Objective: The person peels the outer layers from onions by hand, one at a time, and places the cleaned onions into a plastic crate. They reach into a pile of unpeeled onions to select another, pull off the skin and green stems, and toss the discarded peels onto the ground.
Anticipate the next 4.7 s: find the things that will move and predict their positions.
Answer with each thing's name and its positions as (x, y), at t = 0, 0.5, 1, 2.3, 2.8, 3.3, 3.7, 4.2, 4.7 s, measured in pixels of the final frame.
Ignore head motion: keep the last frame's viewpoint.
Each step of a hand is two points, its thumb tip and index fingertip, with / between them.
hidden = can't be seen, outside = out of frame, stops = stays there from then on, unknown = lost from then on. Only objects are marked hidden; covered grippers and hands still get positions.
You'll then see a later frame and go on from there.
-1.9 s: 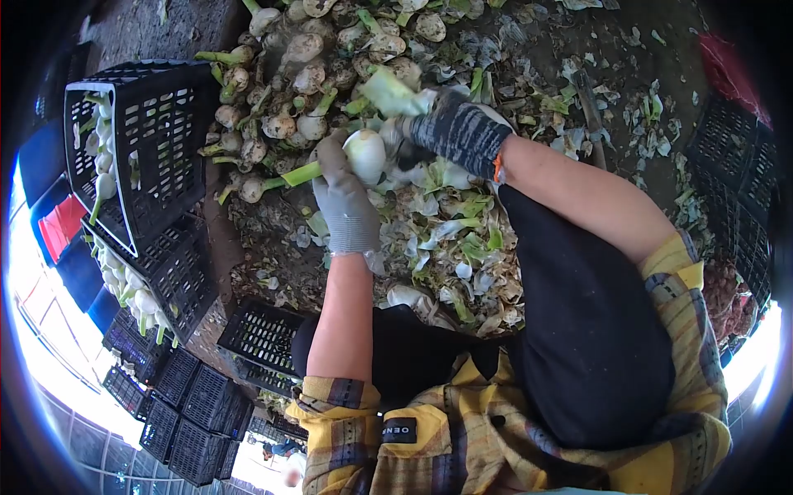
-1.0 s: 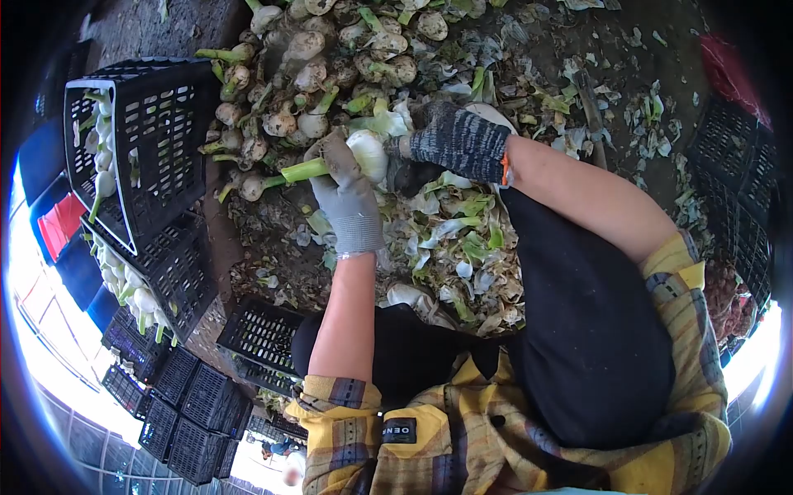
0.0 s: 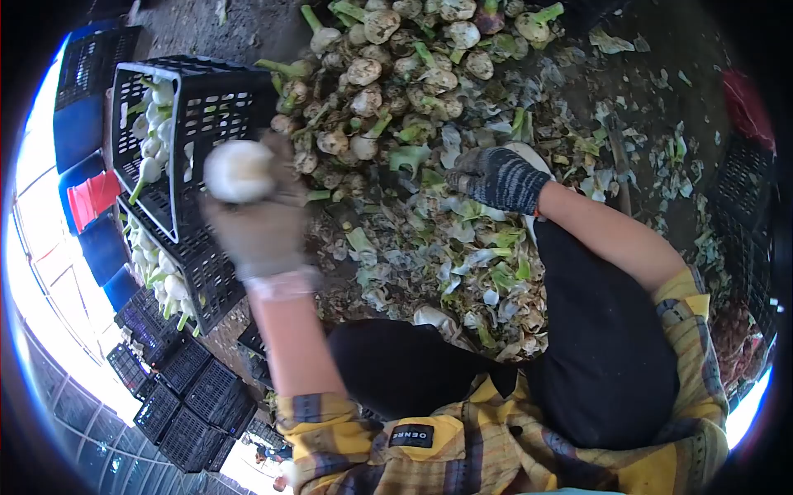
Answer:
left hand: (211, 184)/(239, 146) (366, 124)/(345, 115) (348, 138)/(333, 134) (398, 168)/(414, 154) (392, 165)/(424, 162) (394, 167)/(418, 159) (388, 163)/(428, 163) (411, 158)/(449, 166) (420, 161)/(447, 164)
right hand: (459, 181)/(459, 170) (469, 200)/(468, 185) (472, 189)/(469, 183) (480, 180)/(454, 169) (475, 184)/(434, 157) (478, 181)/(449, 173) (475, 183)/(460, 171) (472, 170)/(474, 164) (481, 168)/(477, 164)

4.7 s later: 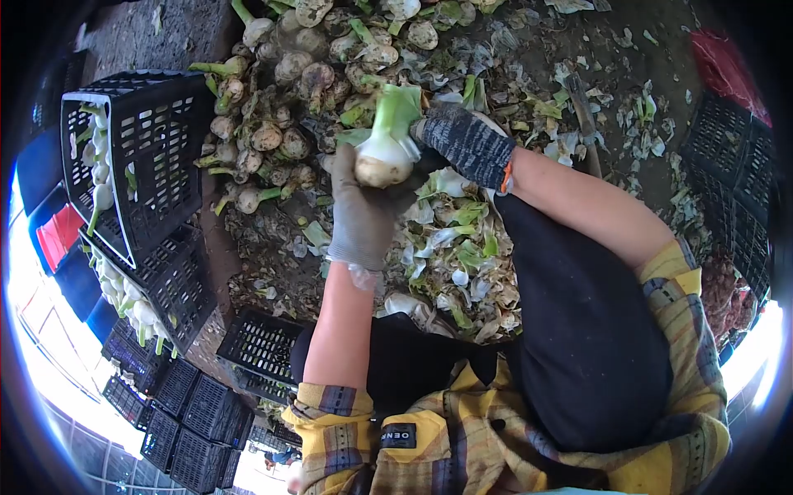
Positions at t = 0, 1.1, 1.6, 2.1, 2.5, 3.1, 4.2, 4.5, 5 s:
large onion with green stem: (384, 158) (343, 160) (361, 171) (381, 178) (388, 173) (373, 172) (372, 170) (377, 170) (332, 177)
left hand: (356, 145)/(390, 144) (305, 150)/(343, 137) (315, 146)/(350, 137) (360, 161)/(353, 144) (367, 157)/(357, 139) (334, 147)/(354, 135) (342, 154)/(356, 138) (347, 150)/(359, 143) (304, 166)/(327, 145)
right hand: (429, 144)/(423, 140) (428, 123)/(420, 111) (388, 143)/(398, 159) (401, 165)/(408, 157) (407, 154)/(400, 129) (395, 165)/(385, 157) (406, 122)/(401, 134) (400, 142)/(400, 133) (413, 143)/(407, 131)

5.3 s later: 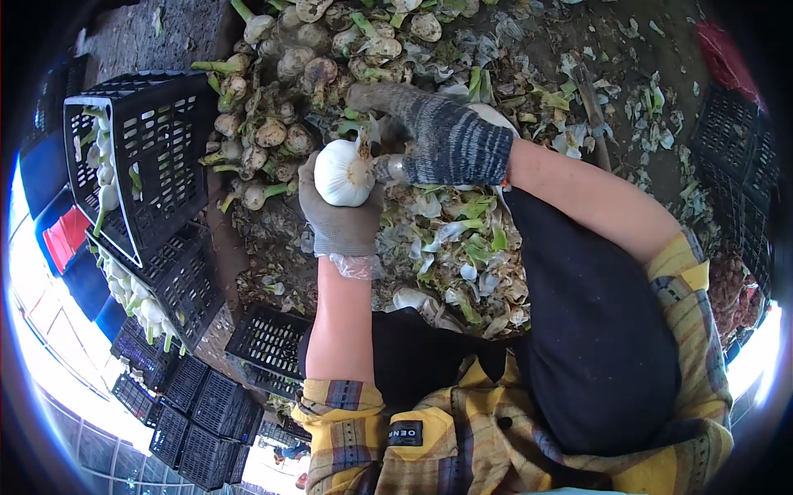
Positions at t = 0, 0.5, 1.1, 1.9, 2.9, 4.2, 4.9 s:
large onion with green stem: (344, 172) (326, 173) hidden hidden hidden hidden hidden
small onion with green stem: (270, 132) (270, 132) (270, 132) (288, 134) (383, 169) (383, 153) (380, 154)
left hand: (358, 164)/(345, 149) (294, 162)/(319, 142) (194, 163)/(202, 151) (304, 136)/(268, 129) (372, 159)/(360, 135) (355, 148)/(381, 141) (345, 146)/(370, 135)
right hand: (384, 160)/(363, 107) (410, 231)/(407, 218) (407, 197)/(403, 192) (408, 175)/(426, 171) (414, 165)/(404, 156) (410, 143)/(411, 139) (408, 127)/(392, 137)

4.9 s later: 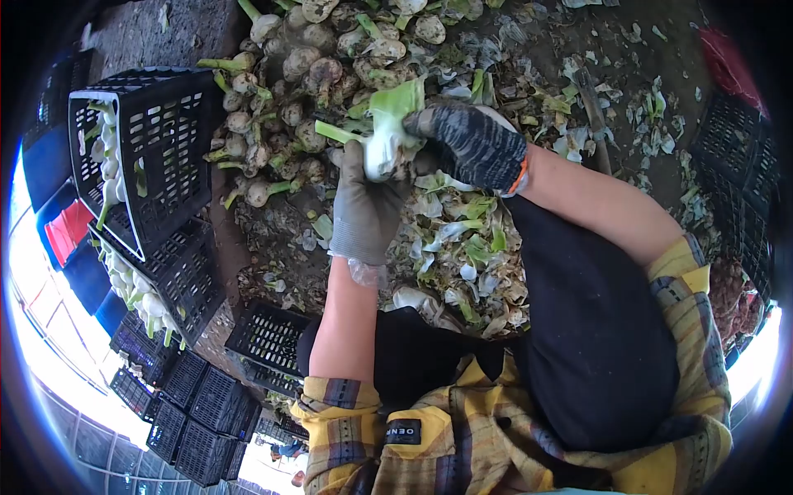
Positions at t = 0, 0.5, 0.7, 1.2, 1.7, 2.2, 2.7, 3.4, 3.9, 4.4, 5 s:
small onion with green stem: (382, 153) (350, 160) (341, 161) (373, 168) (373, 163) (376, 155) (382, 150) (378, 157) (355, 167) (348, 167) (94, 204)
left hand: (348, 145)/(373, 135) (320, 148)/(346, 139) (301, 152)/(332, 139) (333, 148)/(362, 139) (335, 147)/(349, 138) (351, 147)/(345, 137) (352, 134)/(368, 131) (353, 140)/(362, 131) (332, 155)/(343, 145) (323, 154)/(340, 142) (103, 236)/(119, 181)
right hand: (410, 127)/(393, 137) (435, 94)/(411, 106) (425, 98)/(408, 118) (386, 162)/(382, 154) (395, 159)/(388, 151) (397, 161)/(388, 141) (409, 130)/(406, 111) (398, 157)/(405, 145) (420, 136)/(406, 130) (396, 216)/(385, 199) (408, 193)/(409, 187)

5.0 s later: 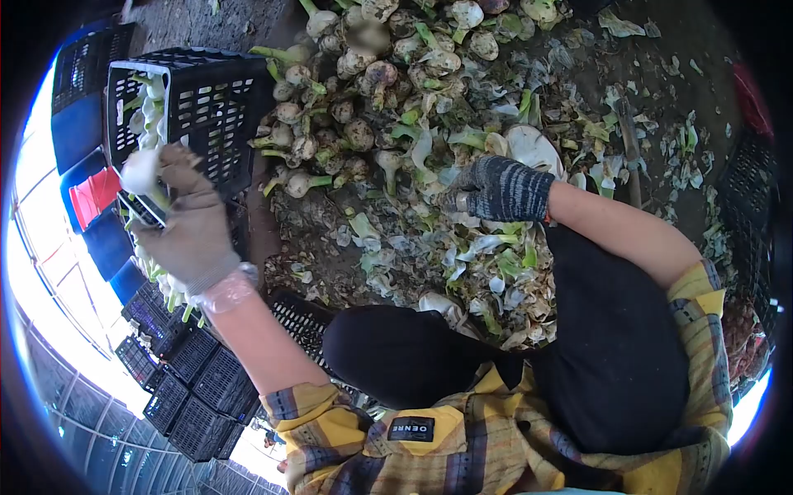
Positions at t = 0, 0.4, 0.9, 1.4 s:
dirty onion with short stem: (358, 134) (358, 134) (370, 149) (423, 155)
left hand: (144, 205)/(168, 154) (338, 152)/(321, 139) (362, 162)/(344, 151) (432, 162)/(407, 142)
right hand: (456, 202)/(456, 197) (457, 185)/(455, 175) (444, 181)/(436, 152) (448, 175)/(452, 158)

